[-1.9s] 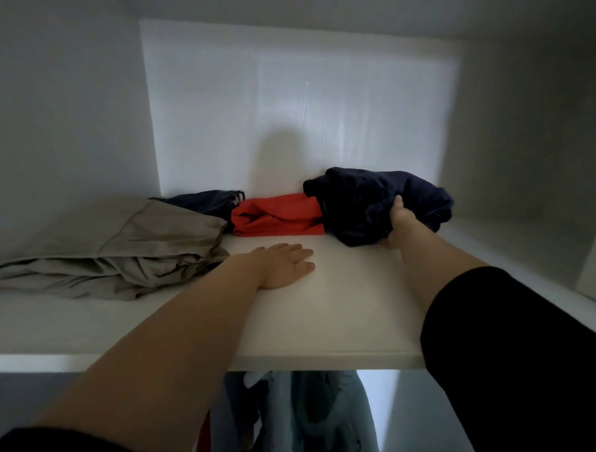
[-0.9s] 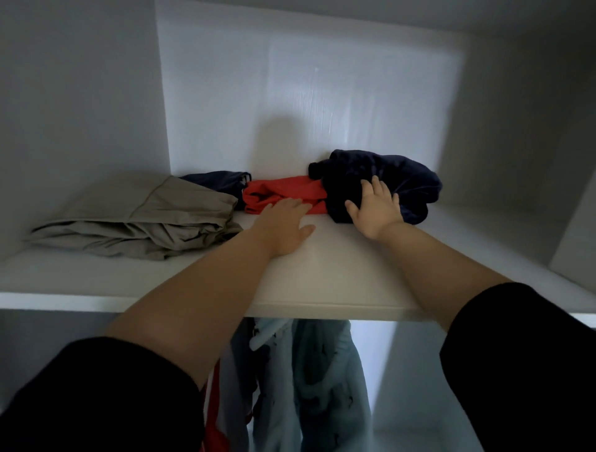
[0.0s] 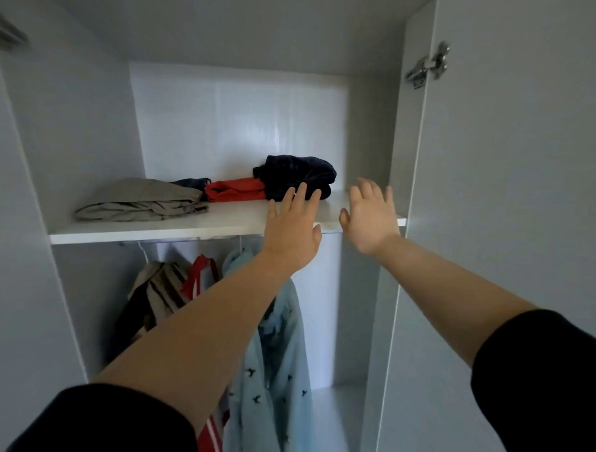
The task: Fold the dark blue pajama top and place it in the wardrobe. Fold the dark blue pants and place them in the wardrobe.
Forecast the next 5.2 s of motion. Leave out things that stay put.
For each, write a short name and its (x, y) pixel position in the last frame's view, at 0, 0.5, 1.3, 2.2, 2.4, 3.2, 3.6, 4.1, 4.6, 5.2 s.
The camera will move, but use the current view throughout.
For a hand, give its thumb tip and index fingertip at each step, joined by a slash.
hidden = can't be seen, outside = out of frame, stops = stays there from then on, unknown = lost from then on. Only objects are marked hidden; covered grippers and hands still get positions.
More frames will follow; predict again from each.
left hand: (316, 222)/(314, 186) (590, 400)/(569, 318) unknown
right hand: (344, 207)/(351, 190) outside unknown

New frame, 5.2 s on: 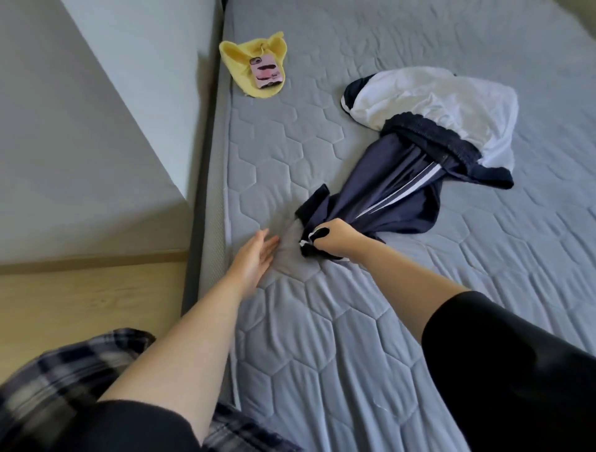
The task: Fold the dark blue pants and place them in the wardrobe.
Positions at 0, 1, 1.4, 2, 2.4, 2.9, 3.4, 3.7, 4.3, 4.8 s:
dark blue pants with white side stripes: (384, 194) (283, 203) (293, 225) (199, 241) (282, 257) (267, 297) (256, 274) (259, 290) (273, 288) (271, 285)
left hand: (260, 231)/(267, 231) (215, 204)/(236, 213) (225, 219)/(235, 224) (153, 213)/(184, 213) (236, 235)/(251, 243) (230, 234)/(235, 243) (197, 218)/(193, 200) (172, 216)/(181, 206) (235, 230)/(231, 218) (222, 241)/(233, 220)
right hand: (318, 241)/(321, 251) (235, 196)/(215, 197) (349, 227)/(346, 222) (257, 223)/(258, 224) (288, 128)/(291, 126) (287, 252)/(262, 254) (267, 182)/(260, 170) (245, 249)/(256, 234) (269, 218)/(258, 200) (269, 205)/(248, 192)

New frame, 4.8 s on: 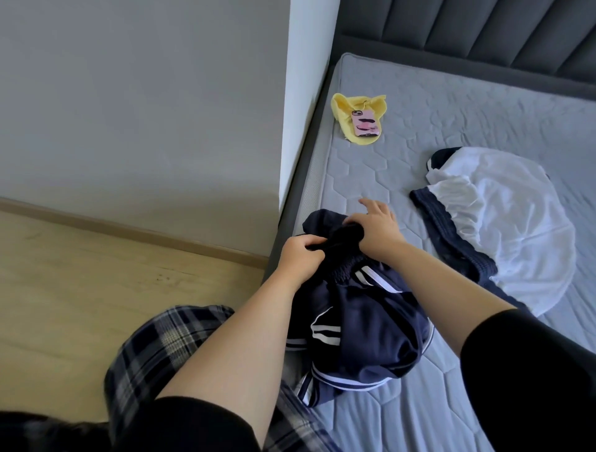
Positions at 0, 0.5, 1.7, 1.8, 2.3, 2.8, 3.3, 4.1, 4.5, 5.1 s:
dark blue pants with white side stripes: (356, 308) (329, 283) outside outside outside outside outside outside outside outside
left hand: (317, 256)/(331, 241) (265, 198)/(260, 184) unknown
right hand: (364, 237)/(346, 221) (276, 157)/(278, 151) unknown

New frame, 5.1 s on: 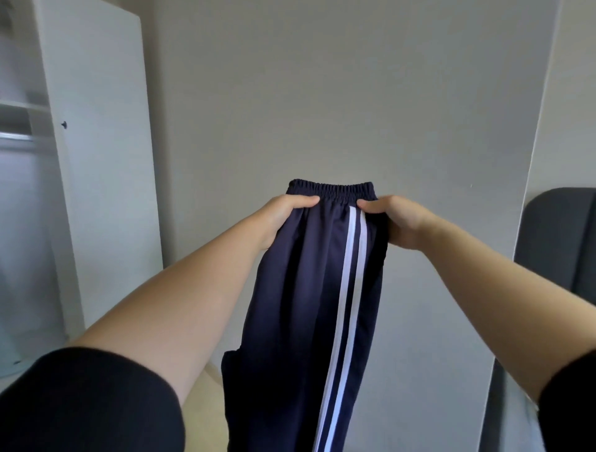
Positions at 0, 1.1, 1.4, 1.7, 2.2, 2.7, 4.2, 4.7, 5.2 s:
dark blue pants with white side stripes: (307, 336) (410, 354) (443, 360) (507, 381) outside outside outside outside outside
left hand: (320, 202)/(323, 213) (419, 320)/(441, 320) (351, 306)/(386, 310) (471, 390)/(469, 392) outside outside outside outside outside

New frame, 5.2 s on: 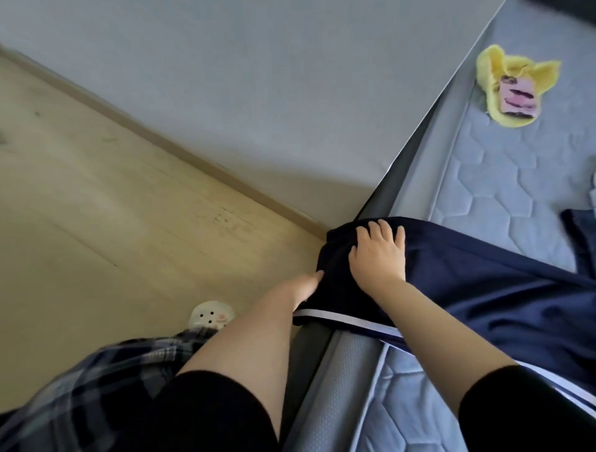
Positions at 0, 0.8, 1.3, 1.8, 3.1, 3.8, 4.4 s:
dark blue pants with white side stripes: (456, 298) (469, 293) (507, 322) (528, 335) (520, 330) (538, 329) (480, 306)
left hand: (322, 268)/(317, 285) (323, 253)/(312, 238) (378, 263)/(374, 255) (482, 373)/(474, 370) (568, 389)/(571, 378) (501, 296)/(514, 313) (458, 309)/(452, 281)
right hand: (356, 245)/(361, 232) (382, 220)/(385, 200) (408, 263)/(416, 238) (523, 387)/(503, 366) outside outside (581, 318)/(569, 329)

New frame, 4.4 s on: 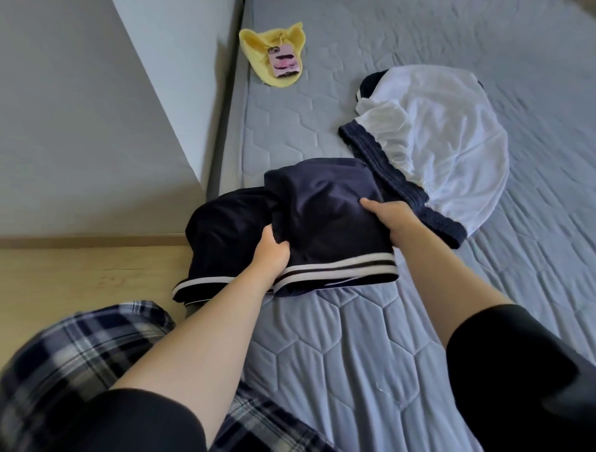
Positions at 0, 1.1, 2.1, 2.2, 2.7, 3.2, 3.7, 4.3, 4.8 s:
dark blue pants with white side stripes: (303, 228) (294, 223) (272, 228) (270, 229) (263, 89) (266, 229) (280, 234) (278, 218) (275, 258)
left hand: (286, 240)/(279, 222) (250, 192)/(269, 211) (243, 204)/(228, 217) (239, 204)/(225, 218) (219, 184)/(233, 182) (232, 209)/(204, 209) (222, 231)/(215, 225) (235, 185)/(241, 185) (255, 258)/(270, 247)
right hand: (355, 200)/(365, 210) (327, 187)/(326, 178) (287, 205)/(294, 215) (286, 213)/(288, 218) (281, 91)/(283, 75) (280, 199)/(284, 181) (324, 201)/(338, 178) (305, 167)/(297, 166) (301, 229)/(283, 228)

